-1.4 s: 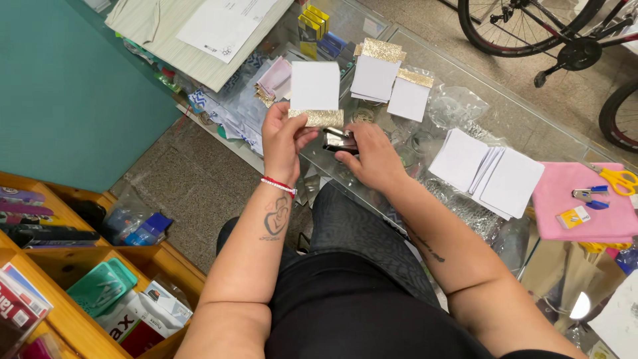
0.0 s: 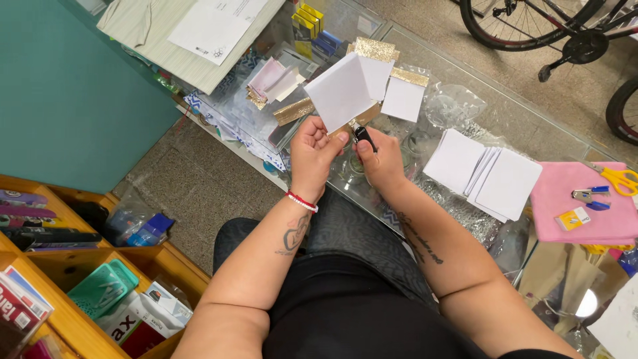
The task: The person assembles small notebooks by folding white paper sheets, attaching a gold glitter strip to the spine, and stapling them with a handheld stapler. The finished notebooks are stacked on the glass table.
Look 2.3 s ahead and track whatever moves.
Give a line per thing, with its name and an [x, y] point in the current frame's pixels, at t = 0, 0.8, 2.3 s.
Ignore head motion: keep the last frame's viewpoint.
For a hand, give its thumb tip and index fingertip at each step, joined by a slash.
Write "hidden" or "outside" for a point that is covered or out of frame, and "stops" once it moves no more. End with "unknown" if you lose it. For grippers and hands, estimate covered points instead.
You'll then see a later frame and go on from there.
white paper notebook with gold strip: [342, 93] [311, 88] [417, 94]
black and silver stapler: [363, 135] [339, 142] [352, 145]
left hand: [346, 133]/[333, 129] [312, 123]/[304, 125] [367, 165]/[376, 165]
right hand: [356, 140]/[355, 153] [332, 156]/[349, 135] [432, 108]/[426, 105]

